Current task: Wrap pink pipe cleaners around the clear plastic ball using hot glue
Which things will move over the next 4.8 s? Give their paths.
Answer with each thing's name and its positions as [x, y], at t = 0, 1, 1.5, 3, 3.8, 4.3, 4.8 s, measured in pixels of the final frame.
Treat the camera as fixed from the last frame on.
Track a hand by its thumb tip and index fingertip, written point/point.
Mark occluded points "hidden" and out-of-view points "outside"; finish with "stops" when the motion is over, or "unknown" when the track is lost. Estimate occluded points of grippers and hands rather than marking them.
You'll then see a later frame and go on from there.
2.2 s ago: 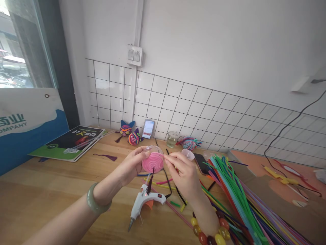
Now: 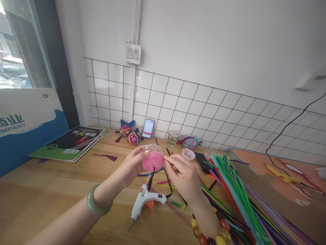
clear plastic ball with pink coil and tassel: [152, 159] [152, 158] [152, 158] [135, 143] [140, 143] stops
white hot glue gun: [143, 199] [143, 199] [143, 199] [175, 158] [178, 155] stops
left hand: [152, 152]/[154, 148] [151, 152]/[154, 149] [151, 152]/[155, 148] [132, 135]/[137, 130] [140, 143]/[137, 130] stops
right hand: [169, 161]/[160, 160] [168, 161]/[159, 158] [164, 162]/[160, 157] [179, 160]/[173, 168] [177, 161]/[175, 168] [178, 162]/[176, 170] [178, 162]/[174, 164]

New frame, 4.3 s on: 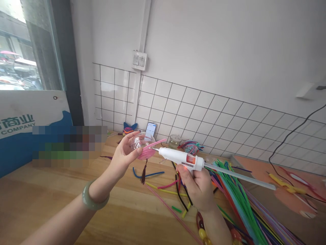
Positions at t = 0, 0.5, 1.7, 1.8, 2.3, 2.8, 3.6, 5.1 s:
clear plastic ball with pink coil and tassel: [144, 146] [144, 146] [144, 146] [144, 146] [143, 145] [142, 145] [154, 159] [155, 158]
white hot glue gun: [181, 159] [181, 159] [182, 159] [182, 159] [187, 153] [152, 197] [149, 204] [149, 204]
left hand: [144, 146]/[141, 133] [143, 147]/[141, 133] [143, 146]/[141, 133] [143, 146]/[140, 133] [140, 143]/[141, 133] [142, 140]/[142, 137] [153, 155]/[154, 148] [151, 154]/[154, 146]
right hand: [180, 165]/[178, 174] [180, 165]/[176, 167] [180, 165]/[177, 168] [180, 165]/[176, 167] [188, 158]/[180, 168] [152, 194]/[160, 202] [176, 162]/[167, 155] [171, 166]/[162, 158]

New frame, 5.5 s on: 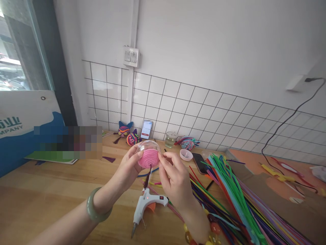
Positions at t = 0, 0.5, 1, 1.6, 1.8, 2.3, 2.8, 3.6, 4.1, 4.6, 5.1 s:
clear plastic ball with pink coil and tassel: [149, 154] [149, 153] [152, 158] [155, 158] [155, 158] [151, 161] [149, 163] [149, 162] stops
left hand: [145, 150]/[149, 143] [145, 150]/[148, 143] [149, 151]/[153, 148] [148, 151]/[157, 152] [146, 149]/[156, 153] [149, 154]/[155, 153] stops
right hand: [163, 163]/[155, 153] [160, 163]/[156, 151] [149, 168]/[158, 150] [153, 165]/[159, 149] [153, 166]/[159, 149] [152, 169]/[150, 154] [153, 170]/[147, 154] [152, 171]/[151, 153] [152, 171]/[150, 156] stops

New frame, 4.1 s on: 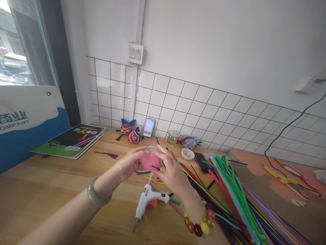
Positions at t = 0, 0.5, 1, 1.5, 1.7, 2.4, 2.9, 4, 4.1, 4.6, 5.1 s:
clear plastic ball with pink coil and tassel: [151, 159] [150, 160] [150, 160] [151, 159] [151, 159] [150, 159] [146, 154] [140, 145] [140, 145] [143, 146] [143, 147]
white hot glue gun: [147, 197] [147, 197] [147, 197] [147, 197] [147, 197] [147, 197] [147, 197] [171, 159] [175, 155] [174, 152] [173, 152]
left hand: [152, 153]/[156, 150] [153, 152]/[156, 150] [153, 152]/[157, 149] [154, 151]/[155, 148] [154, 151]/[155, 148] [153, 151]/[155, 147] [149, 147]/[148, 143] [141, 138]/[140, 135] [142, 139]/[141, 135] [144, 142]/[142, 136] [145, 142]/[144, 136]
right hand: [154, 168]/[153, 154] [154, 168]/[152, 153] [154, 167]/[152, 154] [155, 167]/[152, 154] [155, 167]/[152, 155] [155, 167]/[151, 153] [164, 165]/[163, 165] [174, 164]/[169, 170] [175, 159]/[168, 166] [173, 157]/[170, 161] [171, 157]/[171, 164]

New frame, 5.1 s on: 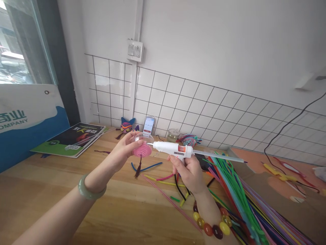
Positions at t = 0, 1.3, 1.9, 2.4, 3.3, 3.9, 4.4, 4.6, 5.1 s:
clear plastic ball with pink coil and tassel: [143, 145] [143, 146] [143, 146] [143, 147] [144, 147] [144, 147] [146, 149] [150, 153] [154, 158]
white hot glue gun: [173, 150] [173, 150] [173, 150] [173, 150] [175, 148] [160, 177] [151, 187] stops
left hand: [144, 140]/[143, 135] [145, 140]/[144, 135] [145, 140]/[144, 135] [146, 140]/[144, 136] [146, 140]/[145, 136] [145, 141]/[145, 137] [147, 144]/[147, 139] [150, 147]/[150, 143] [153, 150]/[154, 147]
right hand: [171, 155]/[171, 162] [171, 156]/[170, 160] [172, 156]/[171, 161] [172, 156]/[170, 159] [174, 154]/[171, 161] [163, 170]/[165, 181] [151, 183]/[158, 184] [157, 165]/[161, 149] [156, 165]/[159, 146]

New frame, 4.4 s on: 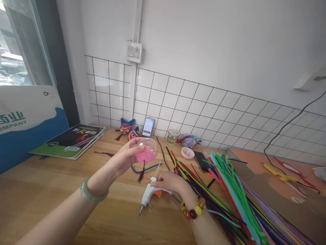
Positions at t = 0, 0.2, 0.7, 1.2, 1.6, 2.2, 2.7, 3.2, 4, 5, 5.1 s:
clear plastic ball with pink coil and tassel: [146, 150] [150, 154] [154, 160] [154, 160] [154, 160] [153, 161] [152, 161] [153, 160] [154, 160] [148, 152] [148, 152]
long pink pipe cleaner: [176, 203] [176, 203] [176, 203] [176, 203] [176, 203] [176, 203] [176, 203] [176, 203] [176, 203] [176, 203] [181, 207]
left hand: [147, 146]/[147, 140] [150, 149]/[150, 144] [153, 151]/[154, 148] [154, 152]/[155, 148] [155, 155]/[154, 148] [155, 158]/[152, 149] [154, 159]/[151, 149] [155, 157]/[152, 149] [157, 157]/[152, 148] [151, 149]/[146, 142] [152, 149]/[147, 142]
right hand: [151, 184]/[158, 185] [157, 166]/[160, 150] [156, 167]/[159, 147] [156, 165]/[159, 146] [155, 167]/[159, 147] [154, 169]/[157, 149] [153, 170]/[156, 149] [154, 168]/[158, 148] [158, 162]/[158, 149] [178, 197]/[181, 205] [184, 205]/[183, 213]

